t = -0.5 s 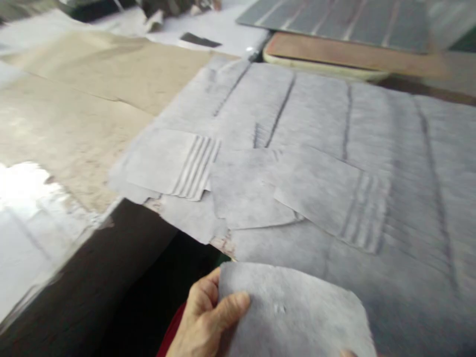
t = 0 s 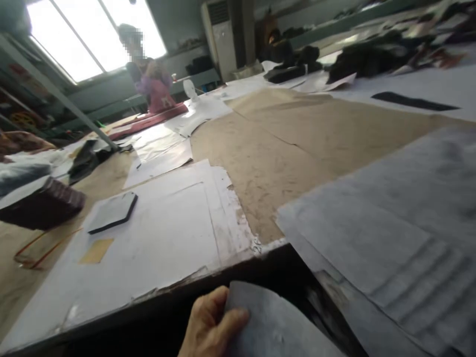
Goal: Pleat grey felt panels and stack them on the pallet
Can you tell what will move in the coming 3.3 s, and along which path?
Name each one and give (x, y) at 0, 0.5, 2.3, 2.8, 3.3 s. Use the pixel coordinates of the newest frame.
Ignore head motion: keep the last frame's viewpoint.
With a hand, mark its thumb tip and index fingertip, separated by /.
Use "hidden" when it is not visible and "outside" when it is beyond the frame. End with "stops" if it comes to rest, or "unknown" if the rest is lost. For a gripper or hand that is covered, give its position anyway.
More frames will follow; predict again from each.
single grey felt panel: (277, 332) (205, 228) (200, 222) stops
left hand: (249, 311)/(247, 316) (163, 214)/(163, 215) unknown

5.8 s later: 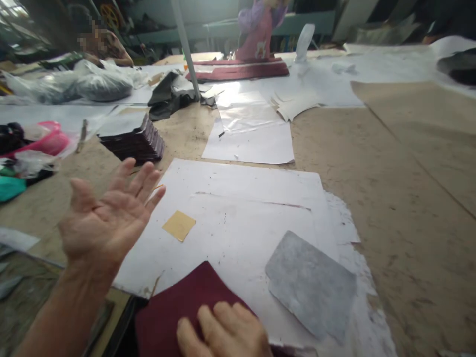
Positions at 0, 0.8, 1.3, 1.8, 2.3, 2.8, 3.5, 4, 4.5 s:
stack of grey felt panels with maroon backs: hidden (246, 253) (229, 259) (235, 280) (233, 262) (241, 249) (233, 251) (231, 256) (229, 262)
left hand: (83, 178)/(140, 165) (217, 293)/(243, 291) (219, 258)/(211, 245) (220, 278)/(217, 288) (210, 239)/(218, 237) (224, 241)/(226, 233) (224, 233)/(225, 230) (222, 231)/(225, 228) (220, 237)/(220, 233)

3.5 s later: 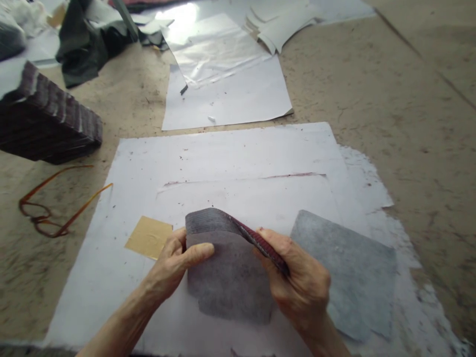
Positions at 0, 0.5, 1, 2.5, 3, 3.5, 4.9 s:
stack of grey felt panels with maroon backs: (232, 266) (231, 275) (229, 280) (229, 241) (229, 241) (228, 237) (218, 220)
left hand: (213, 245)/(215, 235) (209, 243)/(214, 232) (209, 249)/(209, 238) (196, 281)/(213, 270) (196, 223)/(189, 208) (212, 204)/(204, 199) (207, 197)/(209, 188)
right hand: (261, 251)/(259, 234) (261, 263)/(255, 248) (258, 257)/(257, 246) unknown

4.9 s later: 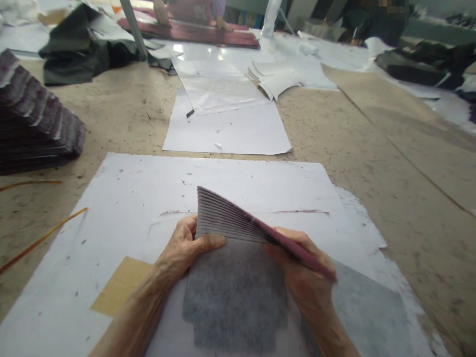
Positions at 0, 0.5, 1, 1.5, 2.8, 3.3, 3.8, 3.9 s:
stack of grey felt panels with maroon backs: (238, 270) (238, 263) (237, 258) (236, 260) (233, 263) (235, 272) stops
left hand: (225, 239)/(223, 225) (226, 235)/(222, 219) (223, 239)/(226, 227) (226, 233)/(218, 227) (212, 229)/(227, 212) (210, 225)/(227, 212) (224, 237)/(228, 212) (232, 245)/(229, 212)
right hand: (268, 245)/(274, 235) (268, 239)/(270, 231) (262, 245)/(266, 242) (259, 235)/(271, 226) outside/(219, 306) outside/(227, 347) outside/(248, 324) (252, 352)/(258, 313)

